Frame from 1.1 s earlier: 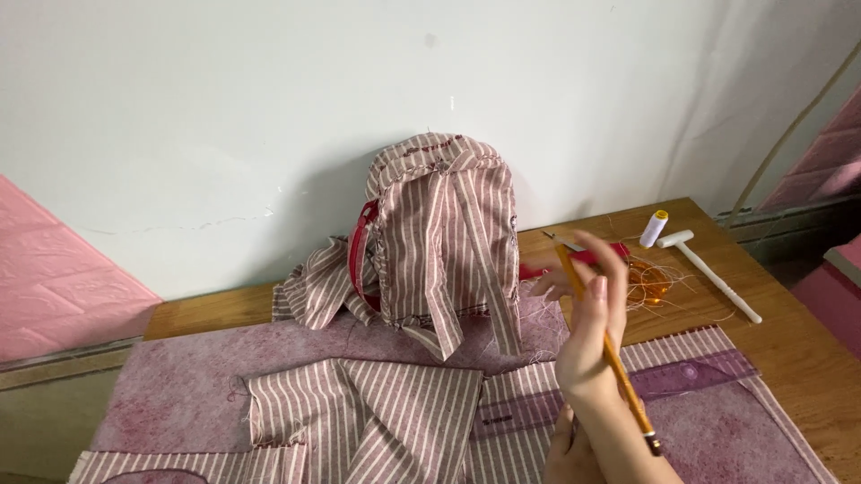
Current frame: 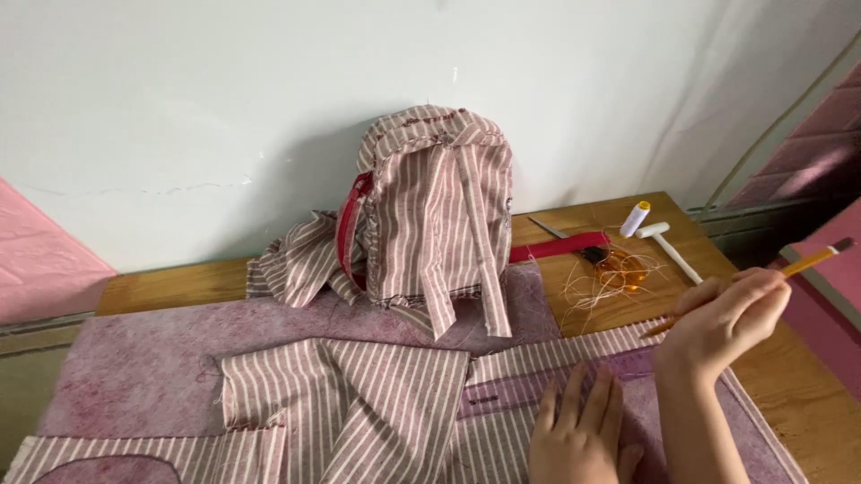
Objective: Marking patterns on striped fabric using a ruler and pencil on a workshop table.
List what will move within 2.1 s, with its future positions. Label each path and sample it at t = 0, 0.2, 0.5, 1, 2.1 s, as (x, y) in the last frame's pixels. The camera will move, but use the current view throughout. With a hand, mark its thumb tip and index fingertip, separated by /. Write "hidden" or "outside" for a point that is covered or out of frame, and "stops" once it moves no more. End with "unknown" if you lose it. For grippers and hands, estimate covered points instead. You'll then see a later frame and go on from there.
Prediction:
yellow-orange pencil: (747, 289) (767, 286) (766, 275) (725, 279) (682, 290)
left hand: (638, 452)/(616, 384) (641, 450)/(616, 385) (641, 446)/(616, 382) (636, 445)/(617, 383) (645, 436)/(617, 384)
right hand: (771, 280)/(736, 291) (793, 282)/(747, 283) (758, 261)/(753, 262) (767, 270)/(706, 284) (684, 259)/(675, 305)

